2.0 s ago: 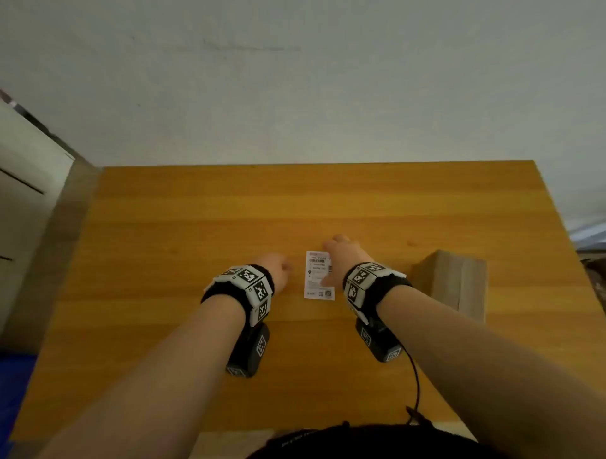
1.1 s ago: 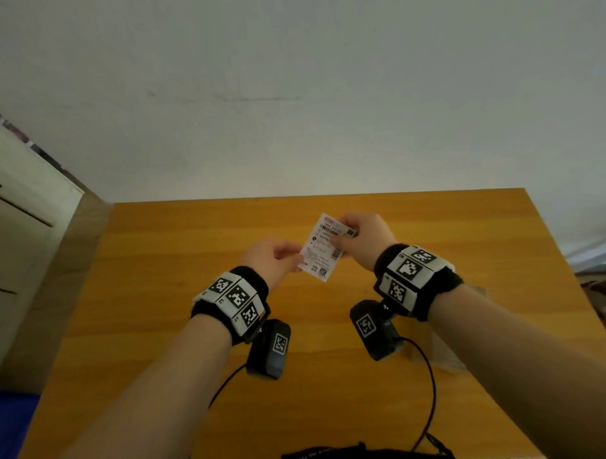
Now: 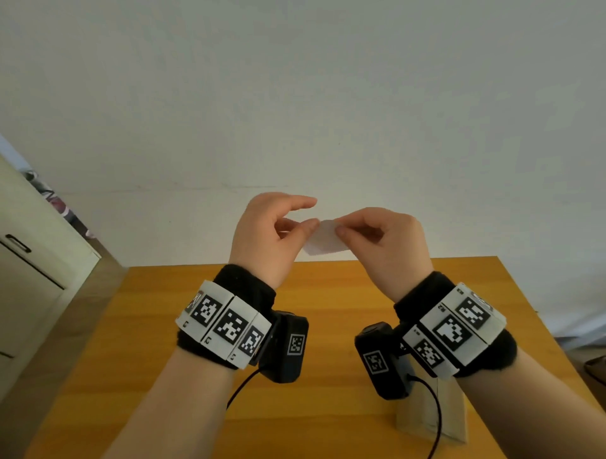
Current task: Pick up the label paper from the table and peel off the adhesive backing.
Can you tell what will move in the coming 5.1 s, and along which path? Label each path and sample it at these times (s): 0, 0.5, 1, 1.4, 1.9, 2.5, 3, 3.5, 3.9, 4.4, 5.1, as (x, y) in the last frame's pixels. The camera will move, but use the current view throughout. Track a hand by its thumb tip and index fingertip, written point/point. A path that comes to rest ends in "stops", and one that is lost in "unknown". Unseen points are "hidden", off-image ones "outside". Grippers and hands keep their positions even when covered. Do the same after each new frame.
white printed shipping label: (325, 238) (329, 224) (325, 217) (331, 218) (311, 209) (324, 249) (316, 261) (321, 266) (321, 265) (321, 268) (321, 212)
left hand: (315, 216)/(320, 198) (323, 214)/(326, 209) (320, 216)/(324, 205) (325, 210)/(335, 223) (317, 212)/(317, 197) (320, 234)/(329, 231) (320, 237)/(330, 236) (331, 241)/(335, 241) (327, 240)/(333, 239) (326, 243)/(334, 241) (338, 240)/(334, 236)
right hand: (341, 224)/(330, 224) (336, 214)/(328, 217) (332, 222)/(330, 213) (335, 217)/(328, 214) (343, 219)/(331, 224) (330, 236)/(325, 242) (327, 245)/(324, 252) (331, 249)/(332, 258) (339, 247)/(328, 258) (333, 252)/(333, 261) (342, 237)/(333, 246)

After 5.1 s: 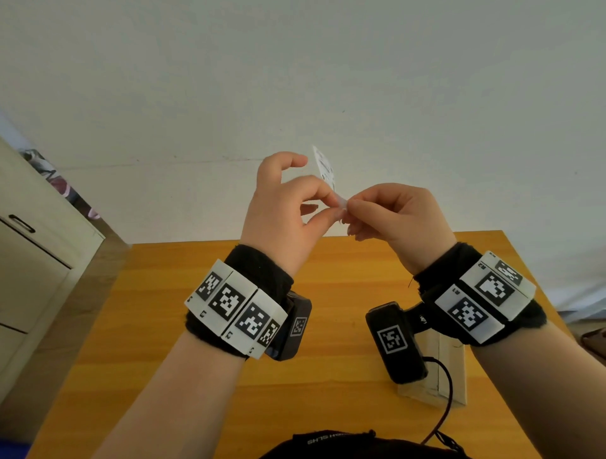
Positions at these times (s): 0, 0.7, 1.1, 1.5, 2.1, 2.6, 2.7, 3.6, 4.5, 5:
white printed shipping label: (327, 177) (335, 187) (335, 192) (359, 178) (358, 181) (364, 177) (364, 178) (371, 180) (367, 187) (364, 194)
left hand: (344, 207)/(340, 202) (340, 207)/(341, 210) (341, 205)/(340, 210) (332, 201)/(337, 203) (338, 199)/(343, 202) (340, 199)/(345, 204) (337, 198)/(343, 203) (339, 203)/(344, 208) stops
right hand: (348, 204)/(339, 213) (344, 209)/(338, 216) (348, 206)/(340, 213) (352, 199)/(345, 209) (350, 203)/(342, 213) (347, 209)/(341, 214) (354, 209)/(342, 213) (337, 214)/(346, 208) (340, 214)/(346, 218) (346, 209)/(353, 215)

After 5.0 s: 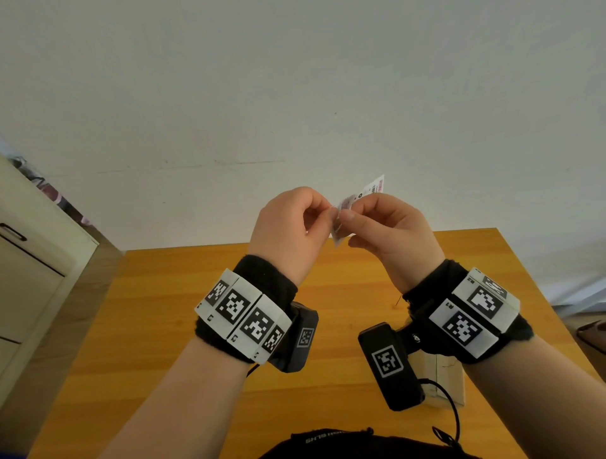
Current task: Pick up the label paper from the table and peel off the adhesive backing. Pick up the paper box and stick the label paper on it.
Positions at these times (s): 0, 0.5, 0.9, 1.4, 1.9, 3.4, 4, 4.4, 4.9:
white printed shipping label: (357, 198) (348, 207) (343, 220) (346, 222) (351, 215) (336, 235) (344, 238) (330, 240) (318, 234)
blank white backing paper: hidden hidden hidden hidden (330, 227) (292, 228) (287, 257) (295, 293) hidden
left hand: (336, 204)/(333, 210) (332, 210)/(334, 216) (334, 214)/(335, 218) (331, 217)/(335, 223) (317, 211)/(321, 217) (259, 227)/(262, 229) (264, 260)/(268, 259) (285, 284)/(286, 284) (312, 241)/(310, 251)
right hand: (339, 213)/(346, 220) (337, 219)/(336, 210) (340, 217)/(342, 216) (340, 230)/(351, 223) (344, 234)/(351, 227) (372, 232)/(352, 232) (370, 241)/(350, 240) (357, 254)/(349, 253) (349, 255)/(345, 248)

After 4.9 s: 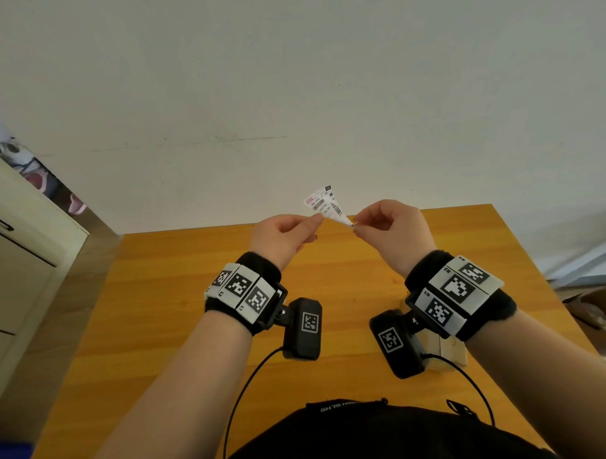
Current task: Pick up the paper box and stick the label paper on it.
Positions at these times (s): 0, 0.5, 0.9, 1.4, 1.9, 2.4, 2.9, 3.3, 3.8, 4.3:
white printed shipping label: (327, 205) (336, 216) (365, 239) (415, 248) (496, 277) (513, 287) (465, 258) (426, 226) (413, 204) (392, 198)
small brown cardboard box: (441, 349) (441, 349) (441, 349) (441, 349) (441, 349) (460, 320) (456, 290) (423, 264) (397, 245) (383, 229)
left hand: (321, 212)/(320, 222) (327, 222)/(326, 229) (352, 230)/(350, 239) (398, 233)/(399, 233) (452, 302)/(420, 270) (473, 341)/(421, 278) (459, 303)/(403, 250) (415, 272)/(376, 222) (385, 299)/(361, 203) (374, 279)/(350, 189)
right hand: (358, 225)/(354, 219) (358, 238)/(350, 230) (388, 237)/(396, 220) (435, 237)/(433, 246) (511, 279)/(508, 287) (527, 288)/(528, 293) (475, 276)/(477, 272) (431, 243)/(442, 242) (421, 209)/(426, 216) (401, 201)/(406, 206)

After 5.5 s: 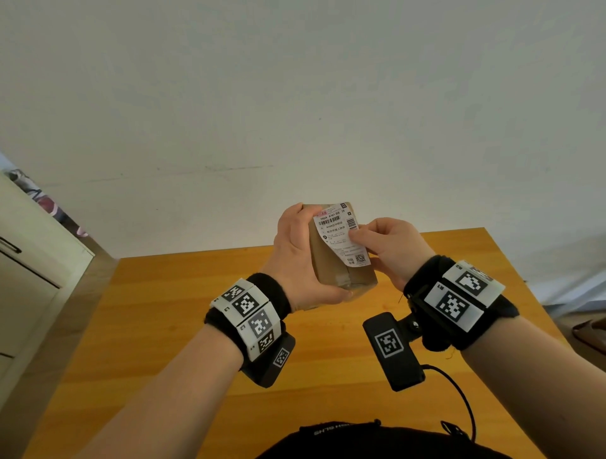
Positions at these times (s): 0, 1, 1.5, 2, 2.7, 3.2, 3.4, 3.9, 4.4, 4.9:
white printed shipping label: (341, 234) (344, 236) (345, 237) (344, 235) (345, 236) (346, 238) (350, 218) (338, 238) stops
small brown cardboard box: (340, 247) (341, 246) (343, 246) (341, 244) (340, 246) (342, 246) (327, 258) (333, 243) stops
left hand: (353, 290)/(324, 206) (355, 294)/(327, 220) (356, 295)/(327, 215) (359, 288)/(321, 207) (357, 293)/(324, 202) (354, 298)/(324, 201) (342, 307)/(312, 215) (346, 295)/(312, 204) (345, 294)/(314, 204) (346, 293)/(320, 211)
right hand: (349, 231)/(360, 241) (351, 232)/(361, 242) (353, 234)/(363, 243) (354, 233)/(361, 242) (355, 234)/(360, 242) (351, 237)/(361, 240) (354, 211)/(347, 216) (340, 236)/(356, 239) stops

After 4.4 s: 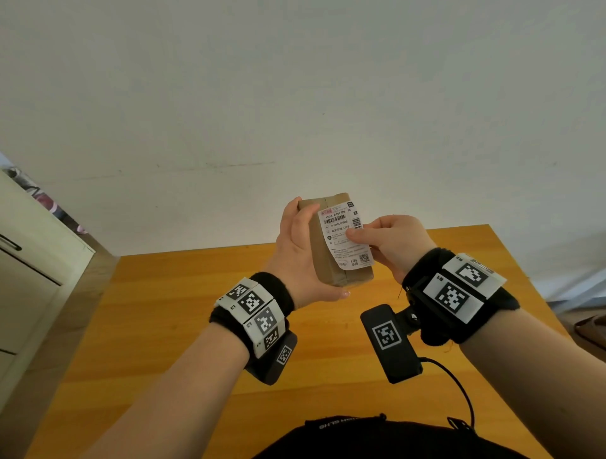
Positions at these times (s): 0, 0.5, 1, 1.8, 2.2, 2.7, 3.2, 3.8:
white printed shipping label: (345, 235) (347, 236) (348, 235) (347, 227) (348, 227) (348, 231) (363, 251) (338, 218)
small brown cardboard box: (338, 239) (338, 240) (341, 238) (338, 231) (338, 229) (341, 232) (354, 247) (329, 217)
left hand: (351, 294)/(318, 202) (351, 293)/(325, 209) (354, 292)/(327, 212) (361, 284)/(325, 207) (358, 280)/(324, 204) (357, 289)/(327, 206) (362, 306)/(346, 220) (348, 273)/(314, 198)
right hand: (347, 233)/(362, 236) (346, 233)/(362, 236) (348, 230)/(363, 236) (339, 231)/(363, 226) (325, 249)/(365, 218) (341, 225)/(373, 190) (377, 205)/(372, 208) (357, 239)/(361, 220)

